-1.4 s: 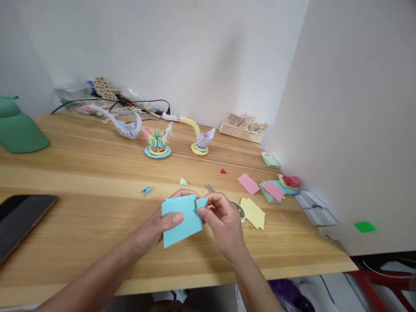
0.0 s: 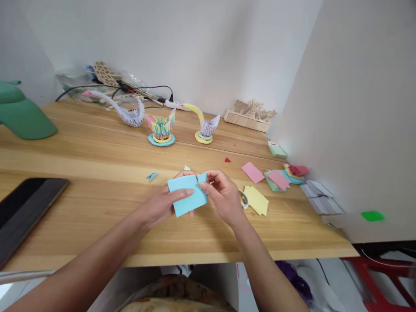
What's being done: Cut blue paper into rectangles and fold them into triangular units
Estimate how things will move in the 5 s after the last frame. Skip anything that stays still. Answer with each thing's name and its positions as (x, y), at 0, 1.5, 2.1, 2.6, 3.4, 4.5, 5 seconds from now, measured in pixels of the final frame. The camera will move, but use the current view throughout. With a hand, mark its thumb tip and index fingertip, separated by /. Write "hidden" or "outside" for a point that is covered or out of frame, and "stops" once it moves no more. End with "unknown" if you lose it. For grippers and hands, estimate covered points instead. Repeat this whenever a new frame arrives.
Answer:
blue paper sheet: (188, 194) (187, 190) (206, 189) (206, 191) (192, 197) (199, 184) (194, 186)
blue paper sheet: hidden hidden (204, 192) (198, 199) (183, 213) (182, 185) (191, 216)
white-handled scissors: (240, 198) (225, 192) (232, 192) stops
left hand: (195, 189)/(195, 180) (193, 183)/(194, 176) (182, 172)/(180, 163) (201, 193)/(205, 185) (194, 186)/(192, 178) (189, 178)/(183, 161) (195, 184)/(192, 187)
right hand: (201, 184)/(201, 178) (219, 194)/(218, 180) (214, 194)/(210, 192) (212, 190)/(210, 188) (198, 195)/(193, 189) (211, 189)/(214, 185) (219, 188)/(216, 184)

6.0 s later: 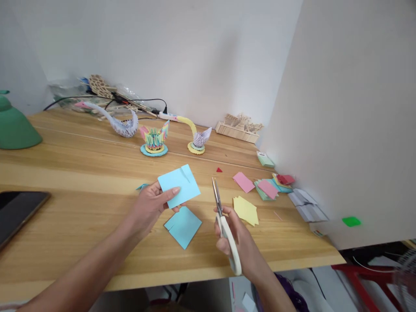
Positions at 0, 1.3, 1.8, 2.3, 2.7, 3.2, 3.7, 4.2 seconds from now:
blue paper sheet: (179, 186) (180, 190) (178, 192) (177, 197) (177, 198) (179, 201) stops
white-handled scissors: (223, 223) (204, 223) (201, 223) (200, 223) stops
left hand: (182, 189)/(180, 189) (186, 193)/(181, 196) (184, 191)/(180, 195) (186, 194)/(181, 202) (186, 195)/(182, 200) (186, 198)/(184, 201) stops
right hand: (211, 241)/(215, 213) (192, 225)/(188, 215) (191, 227)/(186, 216) (189, 229)/(186, 220) (190, 228)/(183, 221) (191, 229)/(193, 232) (188, 229)/(185, 226) (187, 227)/(191, 224)

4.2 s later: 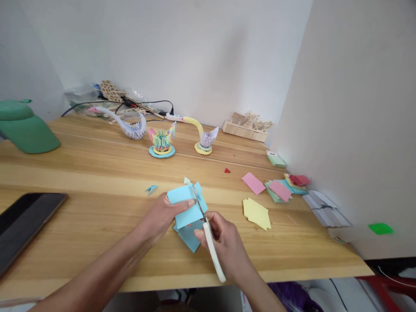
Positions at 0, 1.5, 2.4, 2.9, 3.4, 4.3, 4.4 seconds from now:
blue paper sheet: (186, 205) (187, 207) (186, 208) (187, 209) (182, 203) (172, 197) (160, 196)
white-handled scissors: (207, 228) (205, 224) (206, 223) (205, 221) (222, 210) (238, 219) (238, 219)
left hand: (196, 202)/(193, 203) (197, 203)/(198, 203) (197, 205)/(197, 206) (198, 208)/(197, 207) (195, 201)/(191, 205) (177, 197)/(179, 178) (180, 203)/(182, 184)
right hand: (196, 230)/(200, 227) (195, 225)/(208, 194) (197, 227)/(210, 191) (197, 226)/(205, 193) (217, 215)/(227, 185) (194, 238)/(199, 215) (196, 239)/(198, 219)

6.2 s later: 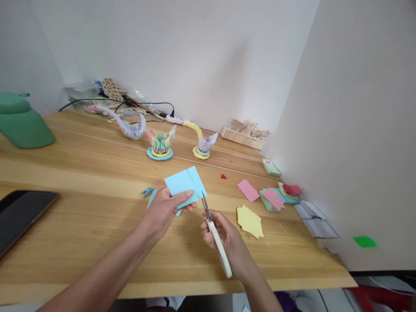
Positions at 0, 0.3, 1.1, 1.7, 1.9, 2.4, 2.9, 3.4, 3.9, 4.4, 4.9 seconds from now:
blue paper sheet: (185, 187) (187, 190) (189, 192) (190, 193) (190, 193) (192, 193) (194, 199) (194, 199) (196, 202) (196, 203) (199, 207)
white-handled scissors: (213, 228) (208, 222) (209, 224) (207, 220) (207, 222) (209, 222) (212, 223) (213, 226) (214, 226) (215, 228) (217, 229)
left hand: (195, 191)/(192, 192) (197, 193)/(195, 196) (198, 196)/(196, 199) (200, 198)/(198, 202) (200, 198)/(198, 204) (199, 194)/(198, 197) (198, 195)/(193, 200) (199, 196)/(194, 202) (200, 199)/(197, 203) (202, 200)/(198, 203) (205, 203)/(202, 206)
right hand: (202, 233)/(203, 217) (198, 227)/(196, 211) (198, 228)/(194, 213) (197, 226)/(198, 214) (199, 224)/(199, 220) (198, 226)/(205, 222) (200, 228)/(207, 222) (202, 231)/(208, 225) (203, 231)/(211, 225) (202, 230)/(210, 226) (204, 231)/(213, 226)

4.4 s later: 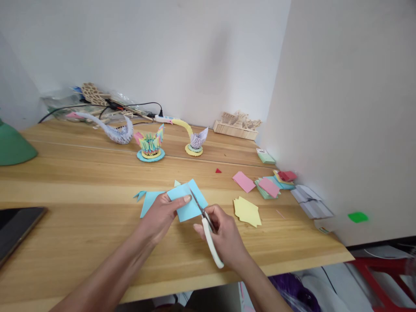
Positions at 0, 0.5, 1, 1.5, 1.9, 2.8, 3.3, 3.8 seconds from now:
blue paper sheet: (186, 201) (189, 204) (188, 205) (187, 206) (176, 195) (156, 214) (152, 217) (152, 217)
white-handled scissors: (206, 223) (206, 222) (206, 222) (206, 220) (237, 206) (248, 216) stops
narrow blue paper strip: hidden hidden hidden hidden hidden (176, 203) (181, 219) hidden
narrow blue paper strip: hidden hidden hidden (201, 193) (193, 196) (190, 188) (184, 219) hidden
left hand: (193, 197)/(190, 201) (195, 200)/(193, 203) (195, 199)/(194, 202) (196, 200)/(195, 204) (185, 188)/(182, 188) (148, 222)/(159, 206) (134, 229)/(148, 207) (136, 196)/(142, 193)
right hand: (196, 227)/(204, 221) (198, 227)/(207, 221) (196, 225)/(206, 223) (195, 225)/(203, 219) (235, 212)/(232, 204) (195, 191)/(196, 191) (192, 219)/(192, 218) unknown

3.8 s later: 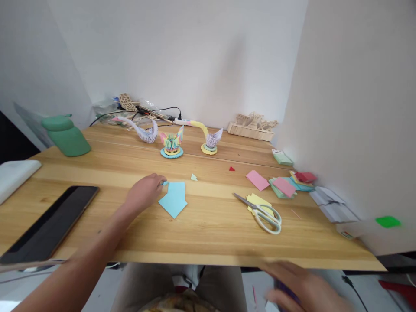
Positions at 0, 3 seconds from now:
folded blue paper triangle: (164, 184) (206, 199)

